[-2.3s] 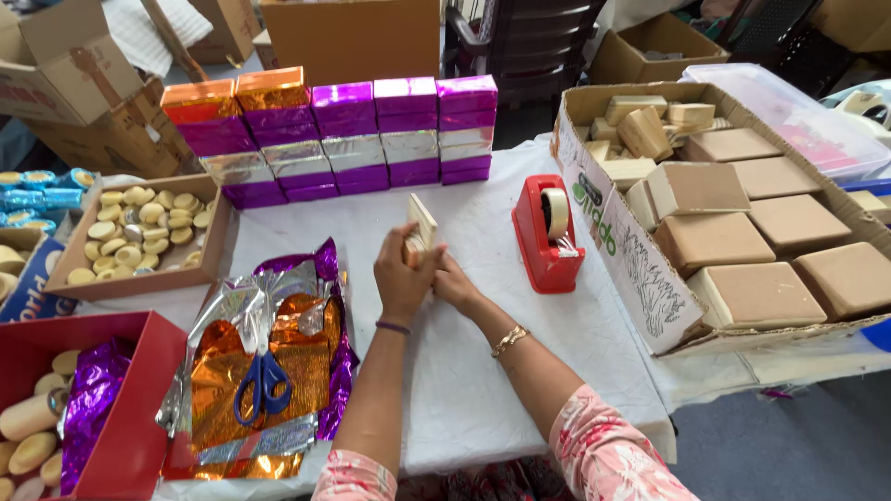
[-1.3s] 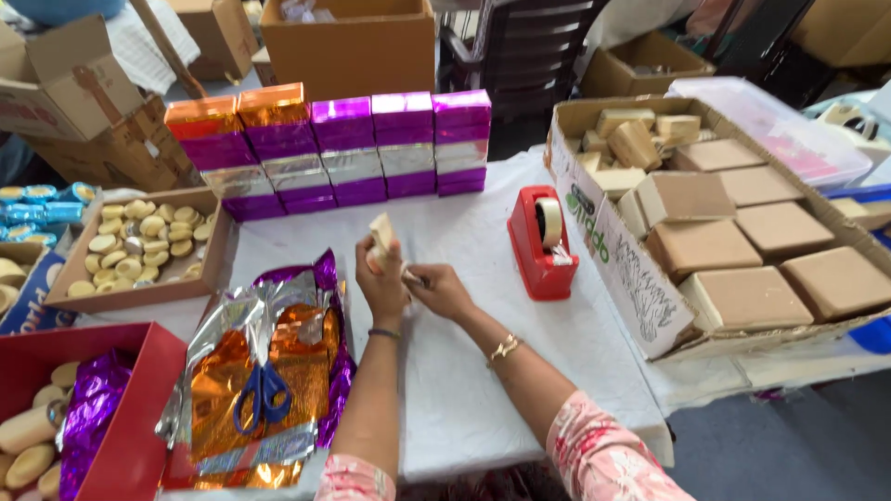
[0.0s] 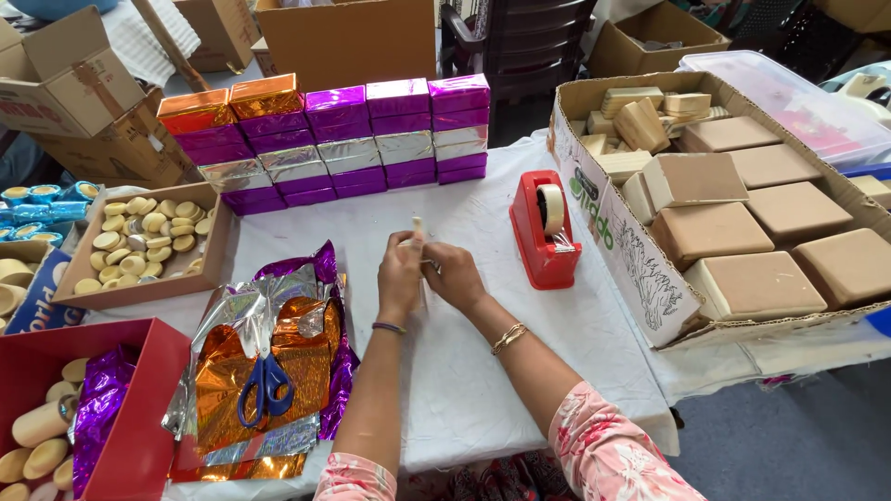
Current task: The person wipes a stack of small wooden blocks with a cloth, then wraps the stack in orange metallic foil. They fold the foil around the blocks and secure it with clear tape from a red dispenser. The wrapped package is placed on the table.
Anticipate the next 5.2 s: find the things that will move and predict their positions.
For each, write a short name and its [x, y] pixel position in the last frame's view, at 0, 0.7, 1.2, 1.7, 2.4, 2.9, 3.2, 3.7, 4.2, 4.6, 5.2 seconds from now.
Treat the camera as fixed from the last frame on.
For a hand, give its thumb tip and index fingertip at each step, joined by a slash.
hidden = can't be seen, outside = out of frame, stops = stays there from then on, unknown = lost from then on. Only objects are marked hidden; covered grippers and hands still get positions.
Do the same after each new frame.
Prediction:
wooden block set with swivel lid: [416, 239] [413, 244] [414, 247] [414, 236] [392, 256] [410, 263] [396, 265] [425, 273] [411, 292] [402, 290] [418, 296]
small white cloth: [429, 264] [418, 254] [415, 255] [433, 258] [426, 256] [424, 251] [410, 256] [433, 245] [420, 247] [401, 256] [419, 240]
left hand: [420, 236]/[416, 238] [407, 230]/[412, 229] [400, 231]/[414, 233] [430, 238]/[408, 222] [360, 240]/[368, 237] [375, 239]/[374, 231] [376, 233]/[361, 232] [423, 236]/[412, 242] [397, 232]/[425, 243] [375, 233]/[413, 244] [406, 236]/[431, 242]
right hand: [423, 262]/[418, 252] [418, 259]/[413, 246] [414, 264]/[410, 249] [429, 240]/[423, 257] [420, 264]/[414, 259] [419, 252]/[411, 237] [410, 262]/[400, 248] [425, 246]/[416, 235] [417, 255]/[411, 237] [418, 273]/[398, 258] [434, 251]/[423, 233]

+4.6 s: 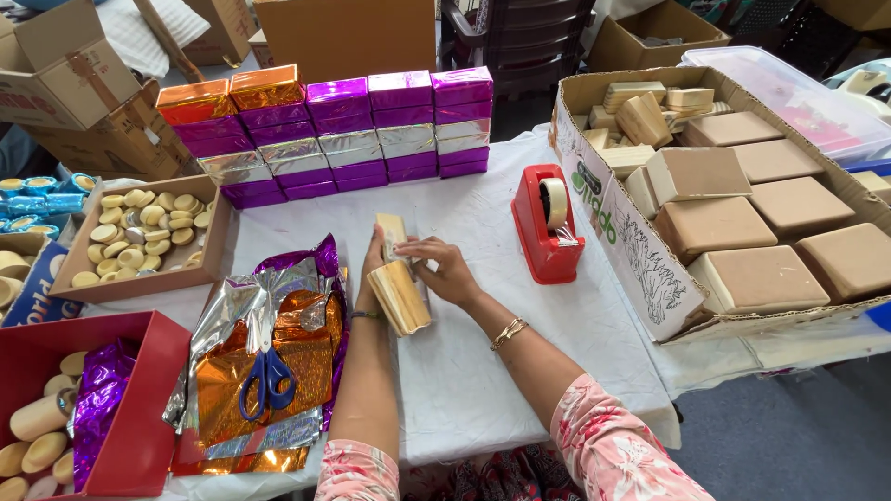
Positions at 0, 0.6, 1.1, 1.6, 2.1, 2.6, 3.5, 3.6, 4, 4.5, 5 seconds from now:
wooden block set with swivel lid: [398, 283] [415, 289] [403, 284] [398, 283] [401, 286] [425, 293] [405, 286] [413, 291] [407, 283] [428, 291] [434, 296]
small white cloth: [398, 248] [416, 232] [401, 246] [395, 246] [406, 243] [425, 231] [410, 251] [417, 233] [404, 254] [430, 235] [437, 229]
left hand: [372, 225]/[410, 237] [403, 228]/[428, 234] [378, 226]/[409, 233] [366, 225]/[402, 232] [379, 225]/[411, 242] [412, 230]/[433, 247] [386, 224]/[413, 238] [400, 227]/[423, 239] [371, 226]/[401, 233] [410, 226]/[433, 234] [420, 226]/[447, 228]
right hand: [416, 266]/[395, 250] [432, 244]/[421, 225] [413, 262]/[397, 246] [406, 268]/[385, 249] [411, 259]/[399, 240] [426, 243]/[420, 222] [416, 274]/[402, 257] [421, 255]/[411, 235] [417, 278]/[404, 263] [432, 249]/[424, 231] [436, 239]/[431, 222]

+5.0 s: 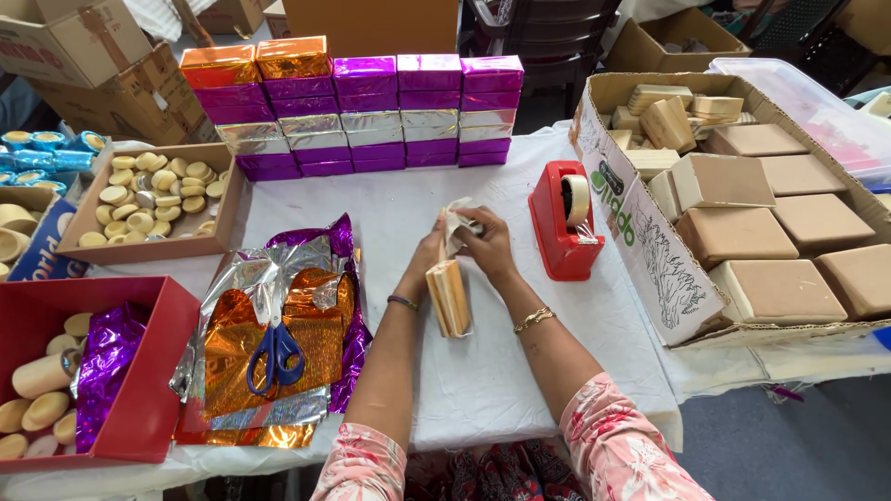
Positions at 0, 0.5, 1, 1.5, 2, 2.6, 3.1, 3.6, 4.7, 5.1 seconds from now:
wooden block set with swivel lid: [447, 287] [438, 290] [449, 296] [458, 295] [451, 290] [441, 284] [439, 280] [434, 272] [423, 226] [423, 226]
left hand: [439, 215]/[465, 220] [426, 216]/[460, 235] [453, 237]/[469, 252] [471, 240]/[472, 248] [458, 231]/[468, 227] [444, 224]/[458, 232] [436, 219]/[452, 209] [421, 215]/[436, 205] [403, 214]/[424, 203] [410, 215]/[430, 204]
right hand: [455, 230]/[451, 213] [443, 242]/[438, 225] [446, 234]/[445, 214] [454, 224]/[453, 205] [456, 217]/[459, 201] [457, 222]/[456, 204] [453, 224]/[454, 208] [443, 241]/[441, 223] [456, 227]/[457, 210] [453, 227]/[453, 206]

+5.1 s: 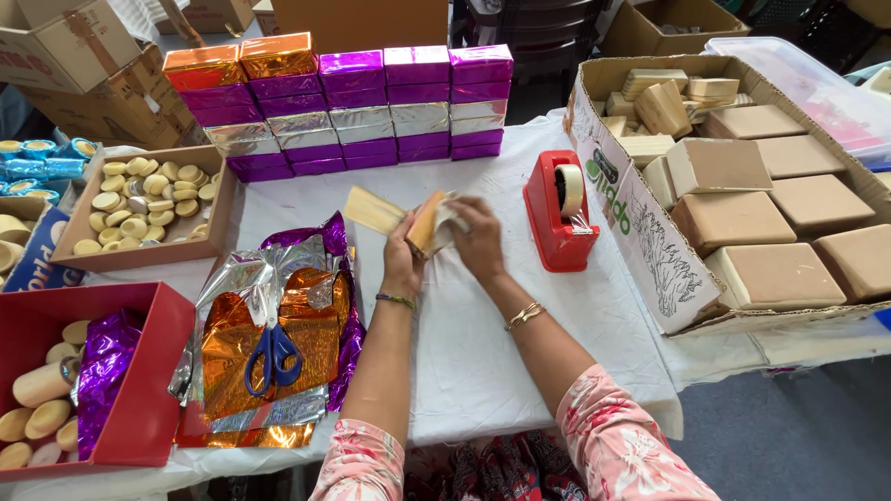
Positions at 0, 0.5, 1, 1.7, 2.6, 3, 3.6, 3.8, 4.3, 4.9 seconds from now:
wooden block set with swivel lid: [418, 223] [428, 231] [404, 229] [399, 220] [402, 218] [413, 221] [408, 217] [417, 228] [415, 220] [413, 220]
small white cloth: [447, 217] [456, 214] [439, 224] [412, 249] [427, 236] [437, 231] [427, 238] [446, 223] [437, 231] [434, 232]
left hand: [404, 213]/[423, 200] [417, 218]/[439, 212] [396, 221]/[415, 210] [377, 214]/[400, 209] [387, 221]/[420, 227] [407, 217]/[420, 249] [404, 215]/[416, 246] [404, 220]/[424, 243] [406, 221]/[417, 248] [398, 220]/[432, 227]
right hand: [447, 223]/[446, 202] [455, 217]/[455, 197] [437, 228]/[440, 210] [413, 255]/[408, 236] [425, 236]/[426, 226] [434, 230]/[435, 218] [421, 242]/[421, 224] [442, 220]/[446, 208] [432, 232]/[434, 217] [432, 232]/[433, 219]

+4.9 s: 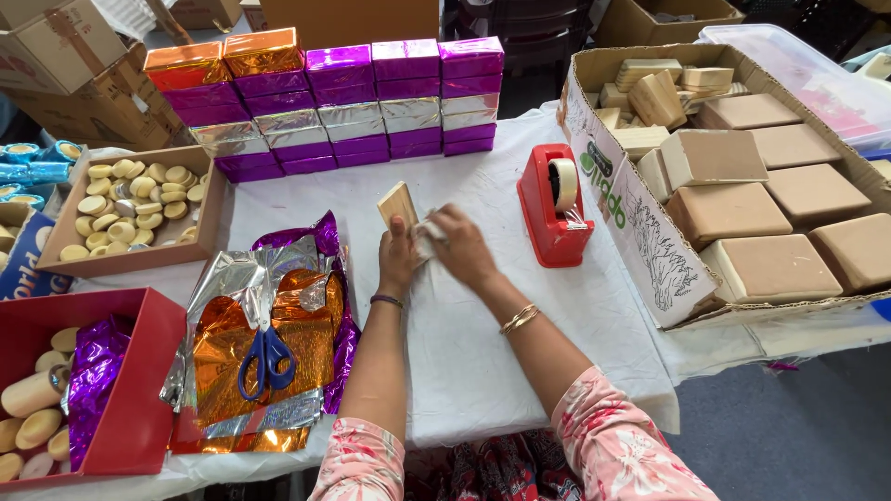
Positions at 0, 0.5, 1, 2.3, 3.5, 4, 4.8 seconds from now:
wooden block set with swivel lid: [406, 220] [419, 233] [410, 222] [397, 213] [409, 234] [421, 235] [396, 224]
small white cloth: [427, 232] [449, 222] [431, 233] [417, 234] [427, 234] [451, 224] [417, 229]
left hand: [392, 221]/[426, 227] [400, 218]/[411, 252] [399, 222]/[425, 227] [392, 216]/[422, 236] [386, 212]/[412, 218] [401, 214]/[420, 220] [372, 211]/[399, 209]
right hand: [426, 232]/[426, 219] [446, 216]/[449, 211] [429, 230]/[433, 217] [417, 248]/[414, 229] [436, 241]/[430, 222] [451, 223]/[454, 216] [419, 237]/[418, 222]

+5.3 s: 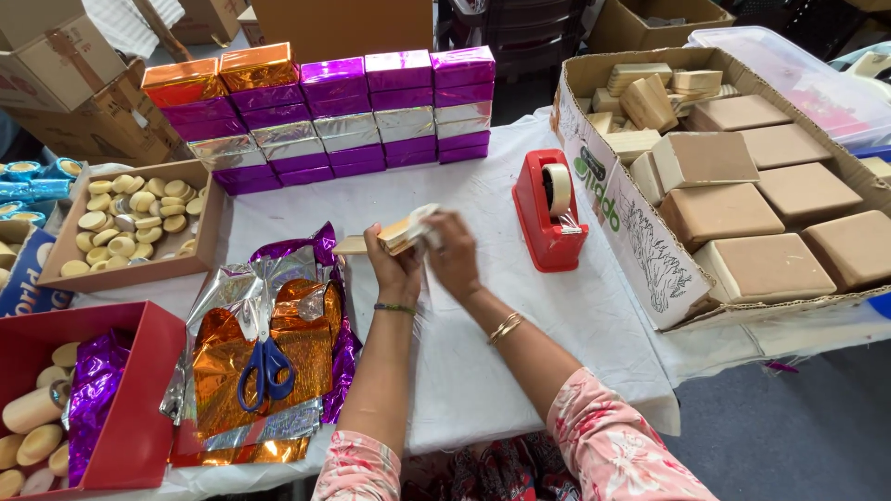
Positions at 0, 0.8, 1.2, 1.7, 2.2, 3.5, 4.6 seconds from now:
wooden block set with swivel lid: [394, 235] [403, 225] [405, 230] [419, 229] [404, 247] [398, 243] [413, 245]
small white cloth: [423, 223] [430, 233] [420, 240] [416, 244] [434, 238] [433, 237] [444, 232]
left hand: [373, 224]/[398, 222] [371, 220]/[379, 215] [378, 224]/[388, 220] [387, 223]/[407, 216] [399, 231]/[393, 217] [364, 221]/[384, 236] [377, 222]/[398, 226]
right hand: [423, 234]/[423, 219] [432, 235]/[432, 220] [427, 243]/[429, 229] [423, 256]/[421, 237] [434, 243]/[433, 227] [432, 234]/[443, 226] [441, 220]/[447, 209]

